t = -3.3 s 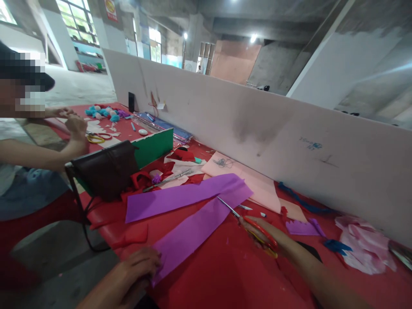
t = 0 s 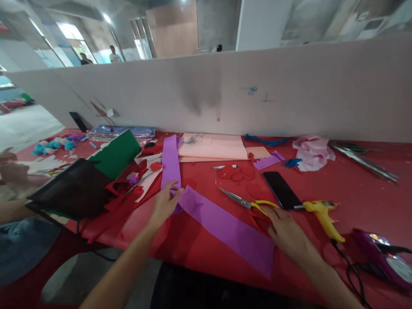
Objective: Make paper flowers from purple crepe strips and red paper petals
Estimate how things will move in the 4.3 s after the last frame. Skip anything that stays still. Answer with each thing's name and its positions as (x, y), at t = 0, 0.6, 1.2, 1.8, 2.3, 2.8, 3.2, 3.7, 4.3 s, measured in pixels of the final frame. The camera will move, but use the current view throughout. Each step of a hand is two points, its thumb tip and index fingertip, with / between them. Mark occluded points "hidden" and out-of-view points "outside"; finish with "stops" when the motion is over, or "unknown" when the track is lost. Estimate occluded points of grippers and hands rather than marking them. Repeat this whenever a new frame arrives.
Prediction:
scissors with yellow and orange handles: (254, 207) (206, 174) (198, 168) stops
purple crepe paper strip: (227, 230) (215, 221) (218, 210) (227, 212) (224, 211) (223, 212) (225, 210) (225, 209) (221, 209)
purple crepe paper strip: (171, 167) (163, 174) (169, 173) stops
white marker pen: (219, 167) (219, 167) (219, 167) (219, 167) (219, 167) (219, 167) (219, 167) (215, 151) (218, 192)
left hand: (180, 189)/(177, 182) (139, 192)/(136, 183) (225, 236)/(228, 217) (195, 217)/(195, 203) (185, 198)/(187, 191) (184, 197)/(188, 190) (181, 197)/(186, 188) (196, 202)/(200, 195) (209, 199)/(212, 201)
right hand: (274, 223)/(260, 206) (214, 182)/(211, 175) (245, 235)/(237, 223) (254, 241)/(250, 223) (236, 208)/(232, 197) (240, 206)/(241, 206) (219, 168)/(220, 164) (219, 155)/(215, 153) (220, 192)/(216, 183)

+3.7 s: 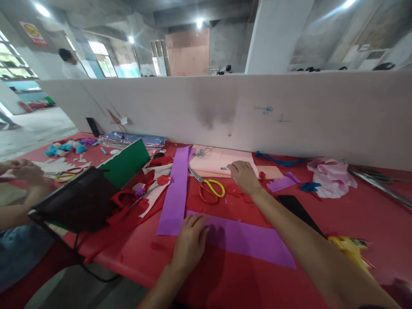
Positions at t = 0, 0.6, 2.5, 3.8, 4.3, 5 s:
white marker pen: (227, 168) (232, 216) hidden (205, 227) (201, 231) (200, 231)
small marker cap: hidden (222, 221) hidden (176, 221) stops
left hand: (206, 226)/(211, 217) (221, 224)/(224, 226) (217, 254)/(221, 267) (183, 230)/(190, 223) stops
right hand: (232, 174)/(228, 170) (235, 218)/(232, 207) unknown

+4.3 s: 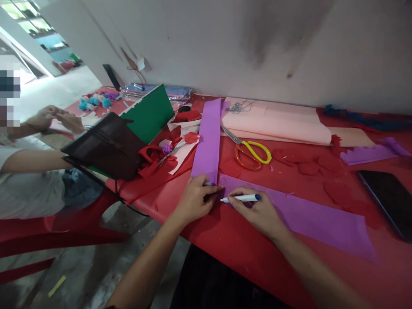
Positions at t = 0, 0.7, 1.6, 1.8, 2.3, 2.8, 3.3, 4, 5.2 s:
white marker pen: (241, 198) (240, 198) (241, 197) (241, 196) (244, 194) (248, 196) (256, 198) stops
right hand: (230, 198)/(227, 200) (230, 198)/(226, 199) (231, 197)/(227, 198) (231, 195)/(228, 197) (235, 193)/(233, 197) (238, 198)/(236, 201) (243, 197)/(244, 201) (244, 203)/(241, 205) (245, 200)/(244, 202)

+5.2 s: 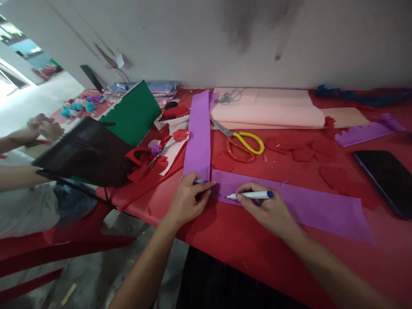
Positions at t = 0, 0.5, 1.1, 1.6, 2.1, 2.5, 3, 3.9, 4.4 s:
white marker pen: (250, 195) (252, 191) (247, 195) (248, 193) (250, 192) (253, 194) (254, 198) (262, 202) (260, 200)
small marker cap: (199, 181) (208, 184) (208, 184) (209, 184) (208, 184) (208, 184) (209, 184) (218, 182) (218, 182)
left hand: (209, 190)/(217, 183) (216, 194)/(226, 187) (217, 196)/(225, 187) (217, 195)/(226, 188) (217, 195)/(226, 187) (217, 195)/(226, 187) (217, 195)/(226, 187) (222, 195)/(234, 192) (222, 196)/(234, 191)
right hand: (239, 195)/(237, 197) (241, 192)/(238, 194) (238, 197)/(235, 199) (237, 194)/(235, 195) (239, 191)/(238, 195) (241, 193)/(240, 196) (242, 198)/(243, 202) (250, 200)/(248, 203) (249, 199)/(247, 201)

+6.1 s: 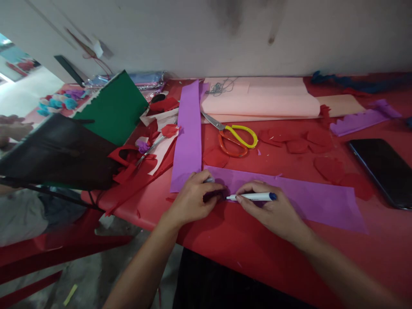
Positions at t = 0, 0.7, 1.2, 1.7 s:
white marker pen: (252, 197) (256, 194) (260, 198) (268, 199)
right hand: (240, 196)/(238, 199) (243, 192)/(242, 195) (248, 198)/(247, 202) (255, 197)/(252, 198)

